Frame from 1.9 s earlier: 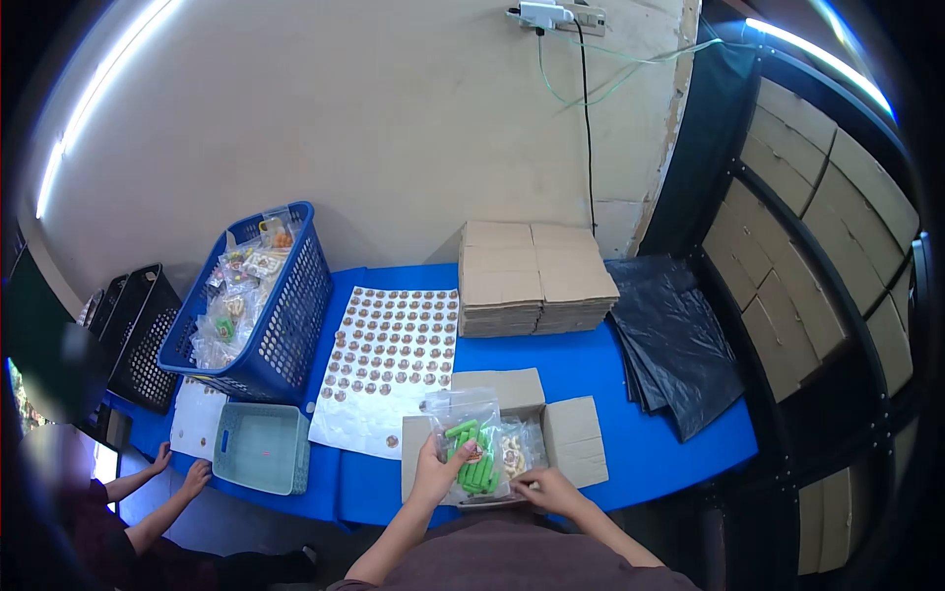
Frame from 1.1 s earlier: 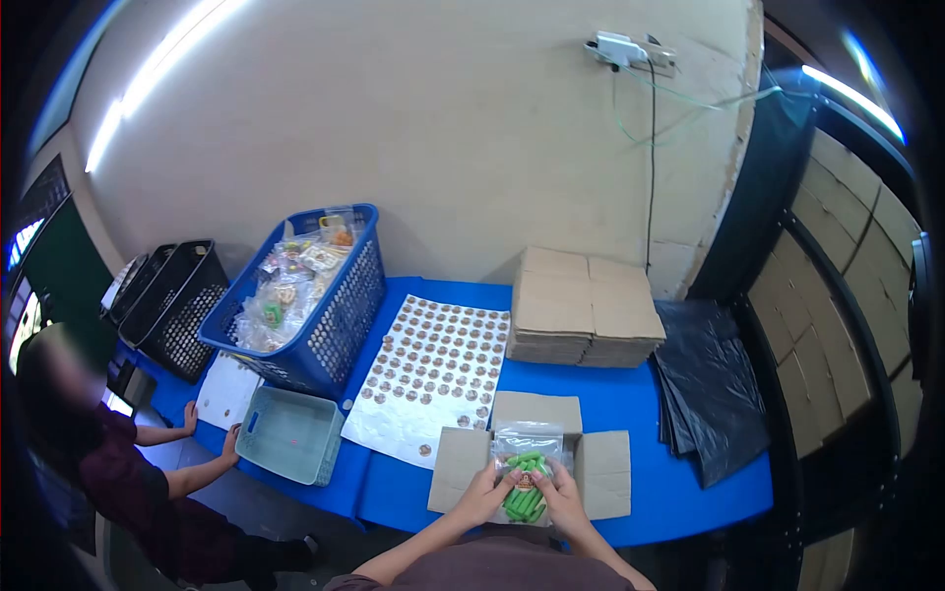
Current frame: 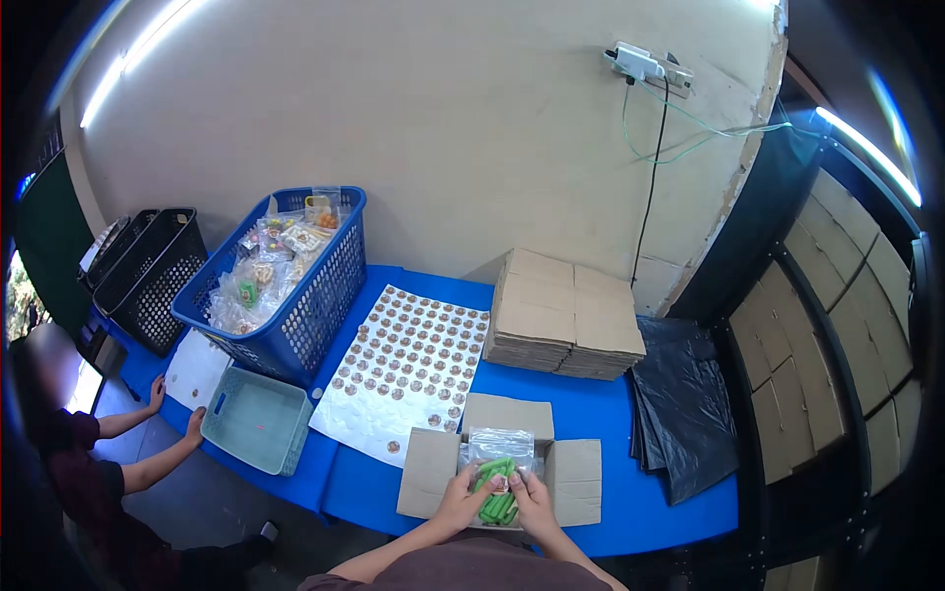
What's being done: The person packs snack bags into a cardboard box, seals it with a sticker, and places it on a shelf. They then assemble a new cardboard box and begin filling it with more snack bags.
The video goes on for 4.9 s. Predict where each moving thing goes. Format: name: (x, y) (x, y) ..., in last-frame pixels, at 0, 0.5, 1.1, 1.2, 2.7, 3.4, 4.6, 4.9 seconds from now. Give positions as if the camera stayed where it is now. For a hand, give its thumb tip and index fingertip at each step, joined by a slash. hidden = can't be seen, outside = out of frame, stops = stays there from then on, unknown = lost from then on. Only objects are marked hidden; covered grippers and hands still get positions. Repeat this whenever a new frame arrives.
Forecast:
clear bag of green snacks: (498, 483) (489, 482) (491, 457) (491, 471) (481, 475) (483, 501) (485, 487) (500, 482)
left hand: (496, 481)/(493, 466) (480, 472)/(482, 470) (490, 461)/(493, 457) (486, 457)/(493, 459) (498, 505)/(490, 448) (486, 493)/(497, 468) (479, 475)/(480, 473) (480, 489)/(482, 458)
right hand: (512, 478)/(503, 468) (499, 478)/(493, 470) (516, 462)/(505, 460) (520, 458)/(508, 455) (493, 476)/(517, 441) (499, 474)/(489, 466) (516, 477)/(504, 471) (522, 483)/(514, 467)

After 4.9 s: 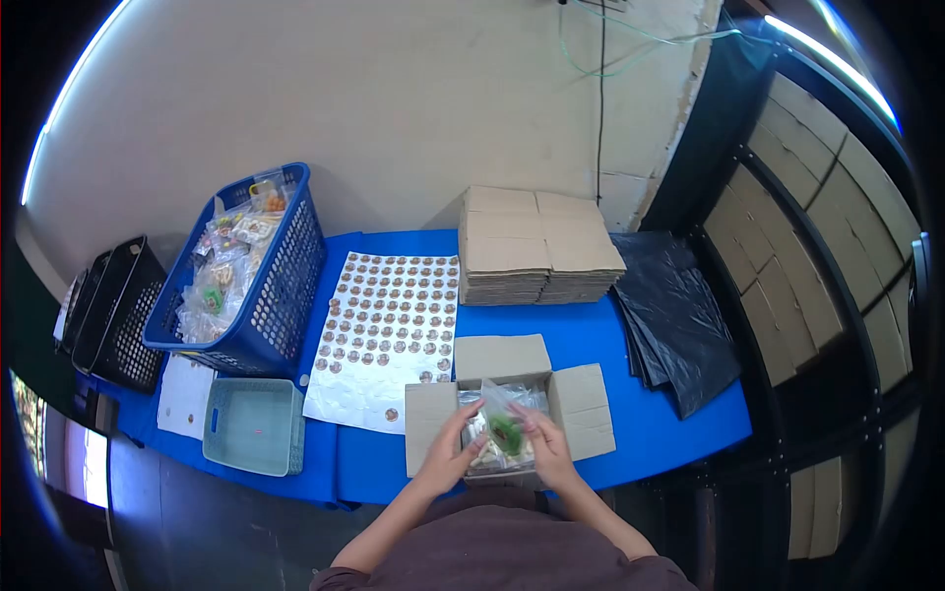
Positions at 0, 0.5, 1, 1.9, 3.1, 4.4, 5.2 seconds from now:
clear bag of green snacks: (505, 426) (492, 469) (423, 431) (427, 461) (538, 431) (530, 438) (530, 438)
small cardboard box: (506, 420) (506, 420) (506, 420) (506, 420) (506, 420) (517, 430) (504, 401)
left hand: (487, 438)/(481, 405) (486, 449)/(500, 449) (409, 477)/(410, 427) (375, 429)/(398, 414) (249, 339)/(253, 326) (447, 469)/(465, 435) (461, 428)/(444, 385)
right hand: (529, 422)/(516, 407) (524, 458)/(516, 446) (407, 465)/(403, 435) (441, 478)/(452, 460) (533, 432)/(547, 419) (578, 461)/(580, 459) (559, 432)/(564, 413)

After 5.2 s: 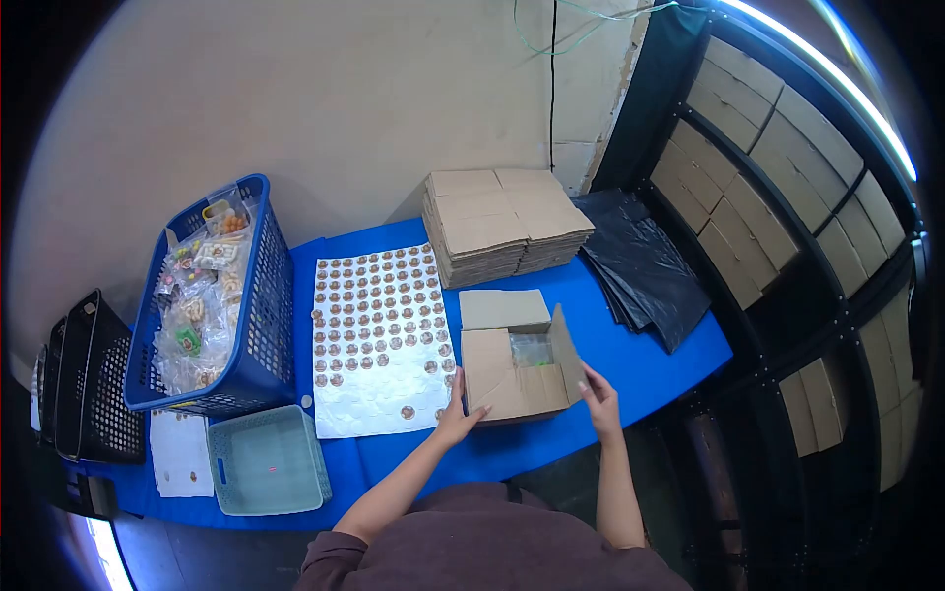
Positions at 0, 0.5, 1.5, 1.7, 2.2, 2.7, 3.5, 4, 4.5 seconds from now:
small cardboard box: (517, 369) (521, 379) (527, 409) (523, 407) (509, 405) (502, 410) (515, 417) (518, 427) hidden
left hand: (486, 405)/(457, 368) (477, 371)/(480, 341) (548, 385)/(546, 361) (541, 374)/(546, 351) (550, 374)/(552, 355) (526, 425)/(537, 396) (483, 396)/(470, 384) (411, 370)/(403, 362) (387, 359)/(374, 354)
right hand: (582, 383)/(580, 365) (544, 395)/(540, 382) (575, 407)/(584, 390) (572, 419)/(585, 396) (527, 411)/(532, 387) (545, 413)/(536, 424) (521, 379)/(534, 379) (521, 389)/(532, 382) unknown

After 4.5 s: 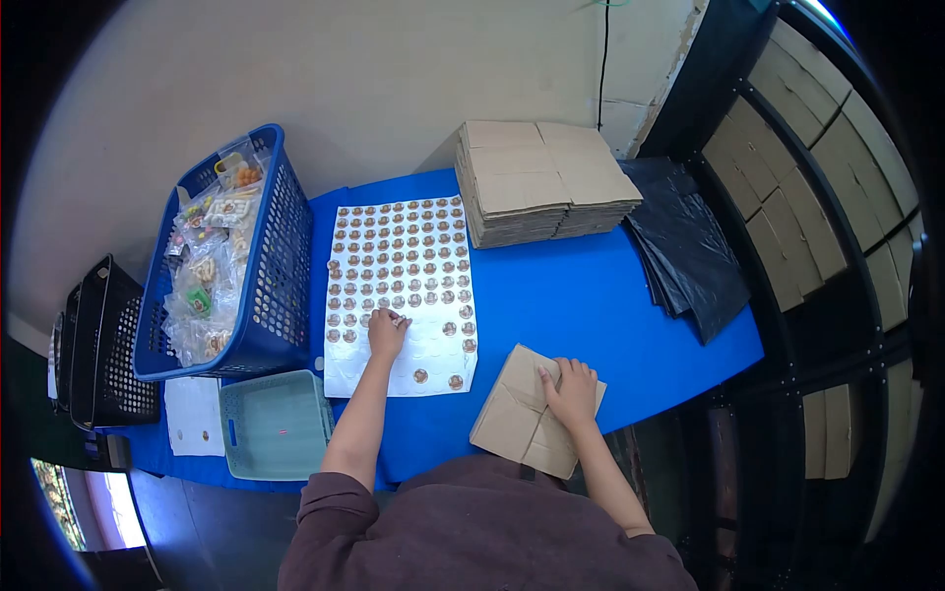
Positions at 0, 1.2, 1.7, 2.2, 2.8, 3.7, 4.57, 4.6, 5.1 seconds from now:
round sticker: (399, 318) (455, 365) (461, 365) (508, 393) (543, 402) (563, 408) (570, 387) (568, 387) (549, 406)
left hand: (406, 321)/(393, 315) (465, 363)/(463, 360) (472, 376)/(463, 360) (508, 388)/(465, 330) (514, 408)/(496, 359) (543, 432)/(550, 371) (544, 431)/(543, 370) stops

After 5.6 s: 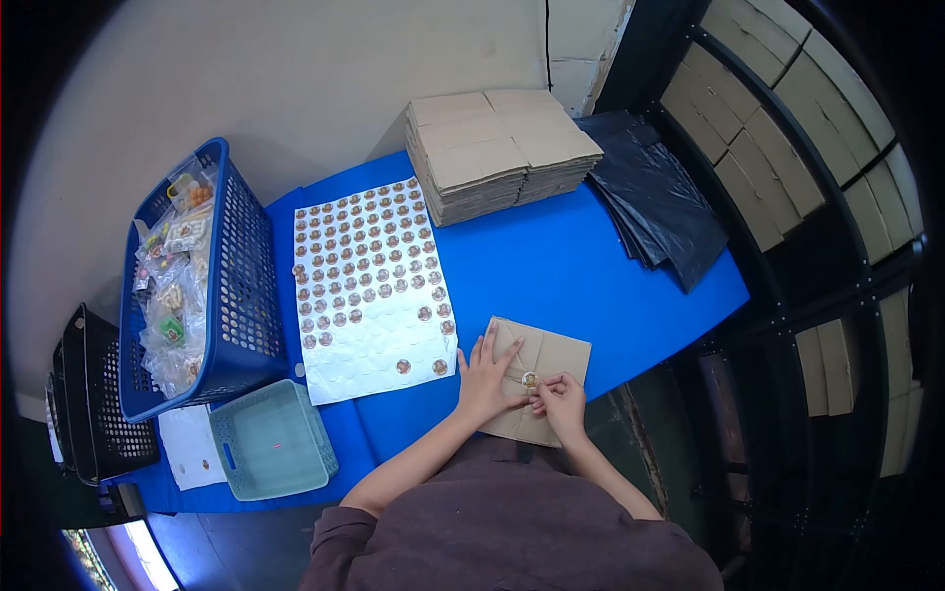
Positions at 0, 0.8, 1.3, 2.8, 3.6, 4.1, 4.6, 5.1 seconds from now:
right hand: (538, 381)/(543, 383) (538, 380)/(541, 383) (538, 383)/(542, 384) (529, 370)/(557, 331) stops

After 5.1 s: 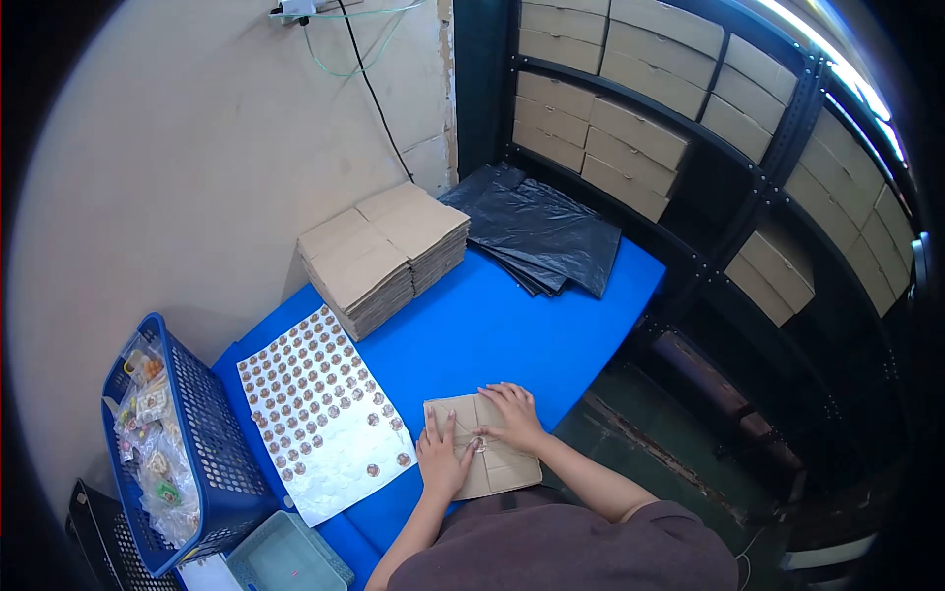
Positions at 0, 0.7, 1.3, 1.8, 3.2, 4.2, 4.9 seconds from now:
small cardboard box: (481, 443) (482, 444) (481, 443) (520, 414) (686, 259) (695, 219) (702, 214)
round sticker: (478, 442) (478, 442) (478, 442) (519, 414) (686, 257) (697, 214) (705, 204)
left hand: (475, 444)/(451, 415) (474, 442)/(452, 414) (432, 446)/(404, 427) (492, 449)/(468, 424) (657, 265)/(650, 250) (690, 235)/(677, 200) (694, 267)/(694, 240)
right hand: (477, 435)/(484, 390) (487, 443)/(481, 391) (533, 403)/(537, 382) (552, 470)/(559, 416) (704, 316)/(712, 295) (703, 263)/(714, 254) (710, 260)/(720, 244)

